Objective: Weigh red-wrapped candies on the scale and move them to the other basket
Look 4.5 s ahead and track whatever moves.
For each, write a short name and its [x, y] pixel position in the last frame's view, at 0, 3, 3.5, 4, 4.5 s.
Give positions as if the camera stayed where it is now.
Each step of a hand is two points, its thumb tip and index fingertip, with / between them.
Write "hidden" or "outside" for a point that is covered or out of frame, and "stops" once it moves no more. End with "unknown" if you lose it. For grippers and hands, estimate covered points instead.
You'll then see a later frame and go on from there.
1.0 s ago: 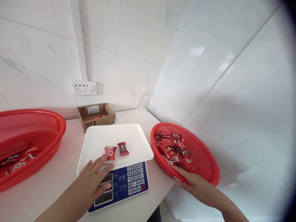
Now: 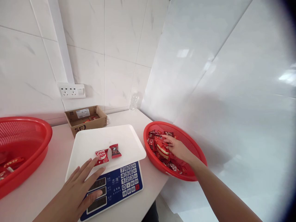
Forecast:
small red and white candy packet: hidden hidden [115, 159] [99, 164] [99, 164]
dark red candy packets with white circle label: hidden [160, 134] [120, 139] [134, 143] [144, 197]
left hand: [98, 189]/[106, 169] [88, 200]/[96, 175] [119, 196]/[122, 172] [116, 187]/[115, 166] outside
right hand: [169, 147]/[161, 136] [160, 137]/[158, 134] [120, 142]/[117, 139] [129, 145]/[129, 143] [137, 202]/[138, 205]

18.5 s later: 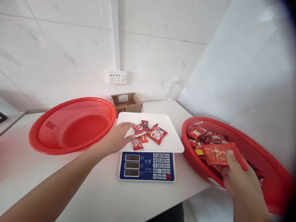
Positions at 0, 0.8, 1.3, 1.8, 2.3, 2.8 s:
red candy packet with white lettering: [139, 129] [94, 123] [65, 129] stops
small red and white candy packet: [137, 144] [137, 144] [140, 140] [138, 141] [114, 133] [83, 121]
tiny red and gold candy: [144, 139] [144, 139] [144, 139] [142, 136] [119, 127] [94, 117]
left hand: [133, 135]/[134, 125] [121, 130]/[130, 123] [138, 145]/[142, 137] [143, 139]/[142, 134] [113, 120]/[112, 114] [150, 129]/[151, 124]
right hand: [226, 146]/[224, 140] [224, 149]/[218, 145] unknown

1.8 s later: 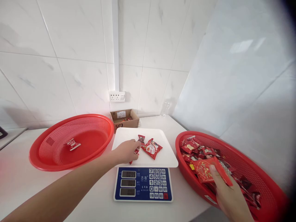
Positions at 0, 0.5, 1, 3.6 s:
small dark red and grey candy: [141, 139] [141, 139] [144, 143] [55, 154]
small red and white candy packet: [134, 155] [113, 147] [87, 136] [87, 136]
tiny red and gold candy: [137, 150] [114, 140] [96, 132] [96, 132]
flat red packet with gold print: [208, 170] [207, 170] [207, 171] [144, 202]
left hand: [139, 154]/[139, 149] [111, 135]/[111, 130] [146, 144]/[147, 138] [140, 203]/[144, 195]
right hand: [210, 165]/[206, 159] [211, 164]/[208, 159] [211, 163]/[208, 159] [151, 188]/[149, 189]

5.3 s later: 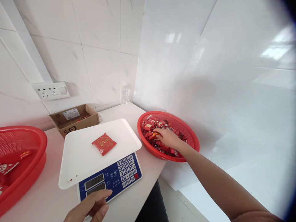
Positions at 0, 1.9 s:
right hand: [157, 134]/[153, 130] [161, 133]/[159, 134]

